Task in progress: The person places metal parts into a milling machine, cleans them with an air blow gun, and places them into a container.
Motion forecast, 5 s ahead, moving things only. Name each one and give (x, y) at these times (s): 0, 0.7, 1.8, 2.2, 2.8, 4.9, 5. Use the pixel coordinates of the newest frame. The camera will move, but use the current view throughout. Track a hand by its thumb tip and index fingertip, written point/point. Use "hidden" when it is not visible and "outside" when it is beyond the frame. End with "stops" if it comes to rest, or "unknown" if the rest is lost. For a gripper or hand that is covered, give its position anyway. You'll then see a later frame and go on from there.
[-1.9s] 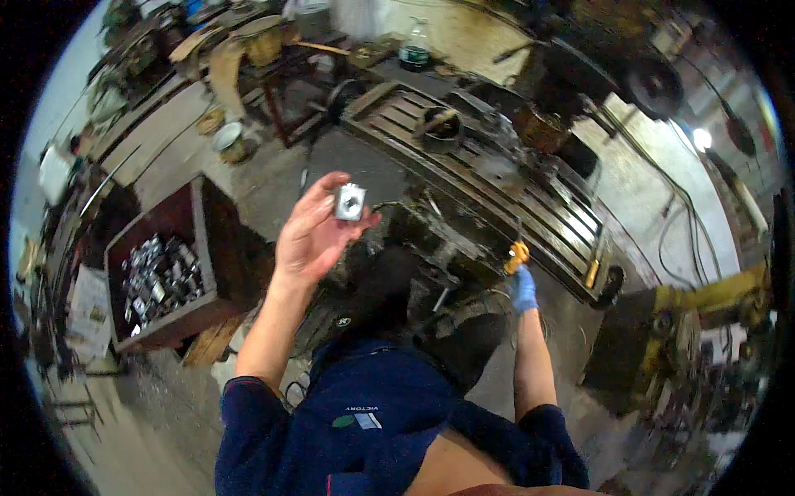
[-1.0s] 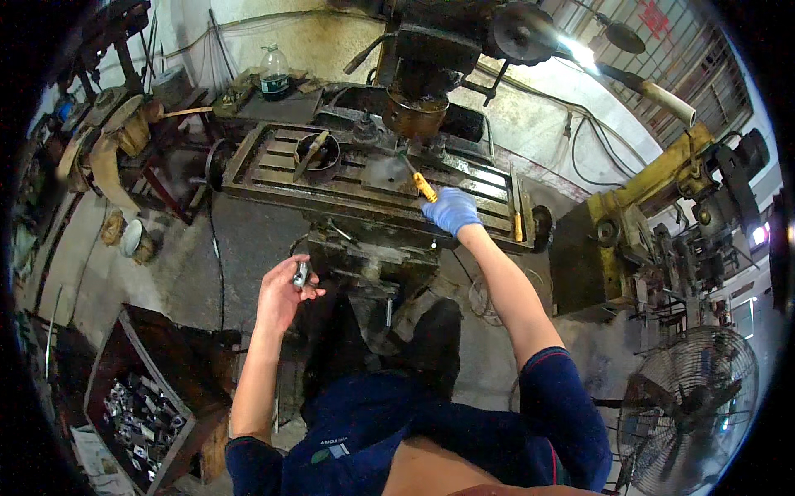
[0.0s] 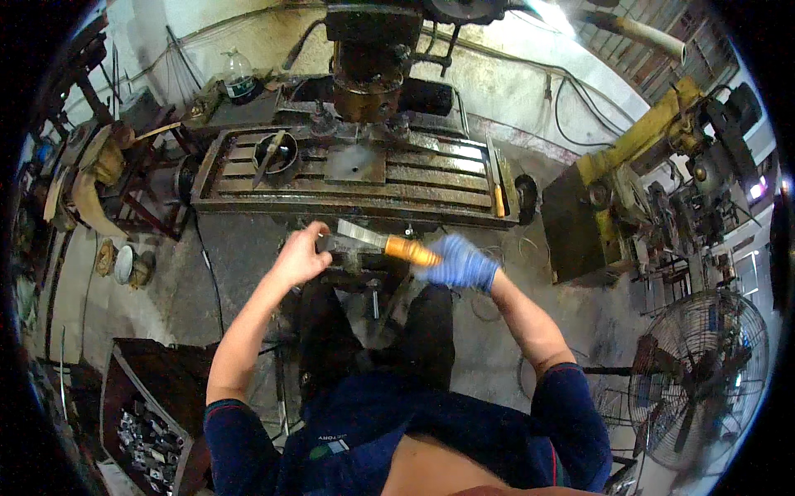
yellow air blow gun: (404, 249) (415, 226) stops
small metal block: (323, 243) (358, 139) (363, 135) (358, 137) (358, 136) hidden hidden
long machine feed lever: (627, 27) (627, 27) (624, 23) (573, 80) (586, 67) (568, 91) (568, 88)
left hand: (324, 253)/(325, 231) (350, 155)/(358, 142) (362, 142)/(350, 135) (357, 144)/(345, 143) (359, 145)/(348, 142) (258, 177)/(255, 159) (253, 169)/(252, 158)
right hand: (417, 274)/(432, 268) (443, 256)/(449, 253) (698, 68)/(683, 42) (639, 132)/(622, 121) (658, 106)/(628, 91) (622, 141)/(601, 130) (624, 141)/(603, 129)

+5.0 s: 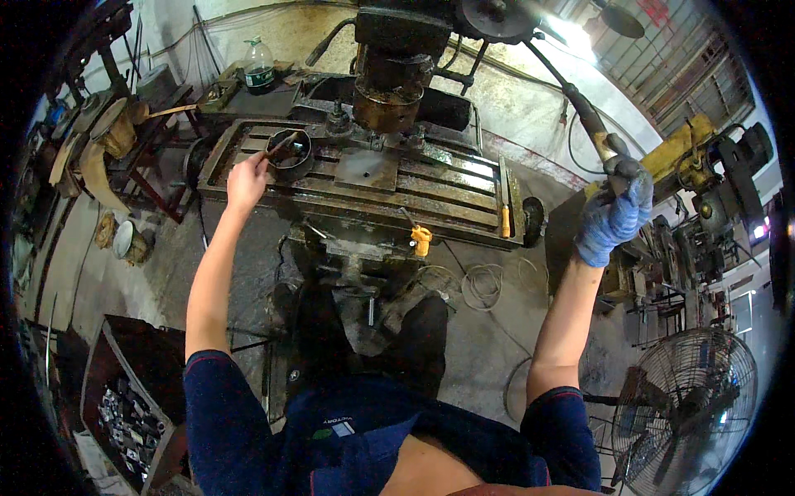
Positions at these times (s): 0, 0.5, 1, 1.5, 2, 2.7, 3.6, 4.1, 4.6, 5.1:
yellow air blow gun: (420, 238) (420, 238) (420, 238) (420, 238) (420, 238) (420, 238) (420, 238) (420, 238) (431, 231) (407, 179)
oil brush: (280, 148) (359, 142) (364, 149) (358, 158) (362, 164) (371, 154) (315, 142) (288, 147) stops
long machine feed lever: (591, 122) (584, 124) (576, 133) (569, 140) (575, 141) (611, 130) (652, 63) stops
left hand: (269, 162)/(269, 151) (351, 145)/(352, 143) (353, 155)/(352, 153) (334, 167)/(337, 164) (344, 172)/(346, 167) (354, 162)/(355, 158) (303, 156)/(303, 149) (284, 173)/(276, 156) (247, 244)/(243, 234) (284, 263)/(281, 251)
right hand: (639, 180)/(621, 166) (643, 190)/(617, 178) (627, 196)/(600, 197) (603, 208)/(583, 205) (611, 201)/(587, 198) (651, 167)/(628, 162) (634, 166)/(633, 151) (429, 258)/(432, 254) (420, 247)/(437, 230) (405, 200)/(426, 200)

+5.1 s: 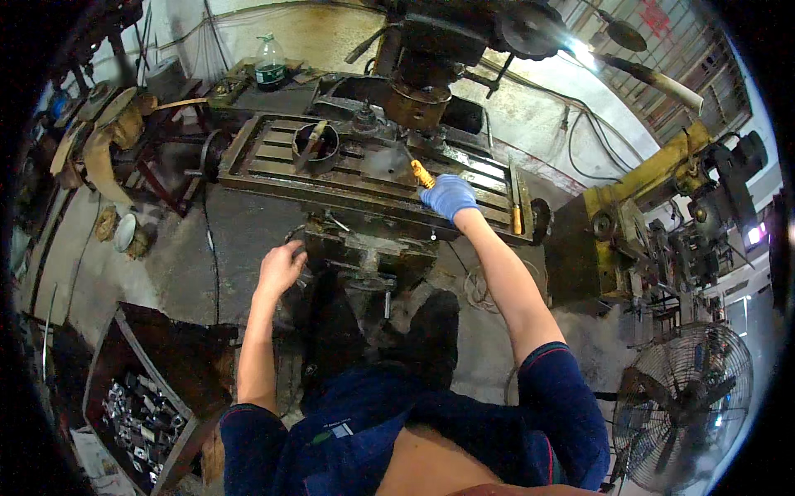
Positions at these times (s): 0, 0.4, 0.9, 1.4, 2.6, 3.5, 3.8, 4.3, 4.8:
yellow air blow gun: (422, 175) (427, 186) (393, 278) (382, 290) (388, 288) (390, 285) (393, 286) (416, 292) (423, 282)
small metal block: hidden hidden hidden hidden hidden hidden (125, 375) (322, 253) (349, 239)
left hand: (302, 256)/(298, 244) (313, 257)/(310, 245) (331, 242)/(338, 239) (124, 379)/(114, 361) (184, 402)/(179, 381) (186, 408)/(175, 395) (131, 378)/(124, 365) (309, 248)/(312, 239) (347, 236)/(347, 233)
right hand: (420, 195)/(439, 196) (430, 206)/(451, 208) (406, 297)/(420, 293) (399, 321)/(404, 305) (400, 319)/(393, 299) (399, 314)/(405, 301) (404, 315)/(402, 300) (424, 319)/(421, 296) (436, 302)/(449, 290)

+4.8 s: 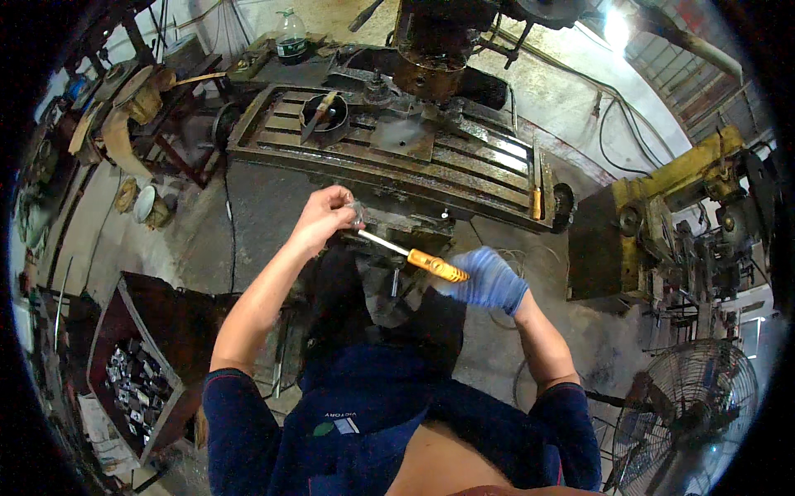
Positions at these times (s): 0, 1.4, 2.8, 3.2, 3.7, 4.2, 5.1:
yellow air blow gun: (429, 263) (455, 212) stops
small metal block: (355, 212) (415, 111) hidden hidden hidden hidden hidden
long machine feed lever: (681, 37) (681, 37) (626, 112) (617, 119) (609, 124) (623, 131) (658, 126)
left hand: (354, 209)/(354, 205) (413, 120)/(404, 111) (399, 123)/(392, 115) (290, 144)/(296, 125) (116, 322)/(104, 303) (160, 351)/(155, 334) (162, 343)/(157, 334)
right hand: (441, 286)/(457, 274) (550, 226)/(551, 220) (670, 183)/(643, 176) (654, 188)/(629, 181) (635, 191)/(612, 177) (639, 182)/(620, 175) (682, 157)/(670, 139)

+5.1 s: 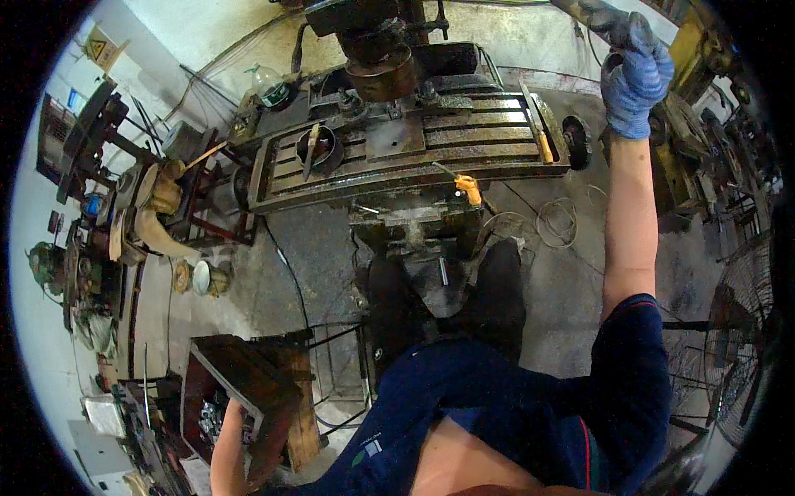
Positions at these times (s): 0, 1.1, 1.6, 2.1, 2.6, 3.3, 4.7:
yellow air blow gun: (467, 187) (467, 187) (467, 187) (473, 180) (449, 156) (466, 203) (463, 189)
small metal block: hidden hidden hidden hidden (188, 375) (361, 170) (405, 183)
left hand: (247, 392)/(241, 386) (249, 393)/(242, 389) (247, 402)/(237, 396) (248, 398)/(238, 391) (185, 381)/(182, 374) (350, 173)/(354, 169) (388, 184)/(398, 175)
right hand: (634, 30)/(612, 19) (571, 130)/(574, 116) (478, 206)/(480, 203) (465, 192)/(472, 185) (457, 177)/(475, 166) (477, 226)/(491, 219) (449, 209)/(446, 199)

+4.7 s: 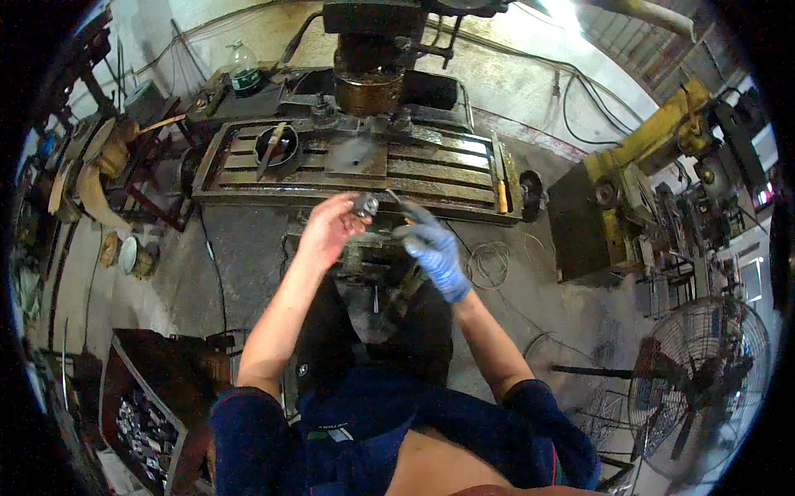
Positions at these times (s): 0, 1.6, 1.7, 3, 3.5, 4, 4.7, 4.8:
small metal block: (366, 206) (368, 247) (365, 248) (370, 127) stops
long machine feed lever: (634, 7) (634, 7) (634, 7) (634, 7) (634, 30) (579, 81) (576, 84) (583, 76)
left hand: (350, 203)/(361, 196) (362, 245)/(364, 239) (361, 244)/(363, 238) (365, 137)/(357, 128) (365, 134)/(352, 125) (366, 135)/(354, 129) stops
right hand: (406, 242)/(403, 230) (372, 255)/(382, 259) (375, 258)/(384, 259) (546, 244)/(543, 241) (715, 74)/(691, 45) (649, 156)/(628, 137) (638, 141)/(616, 136) (647, 131)/(624, 124)

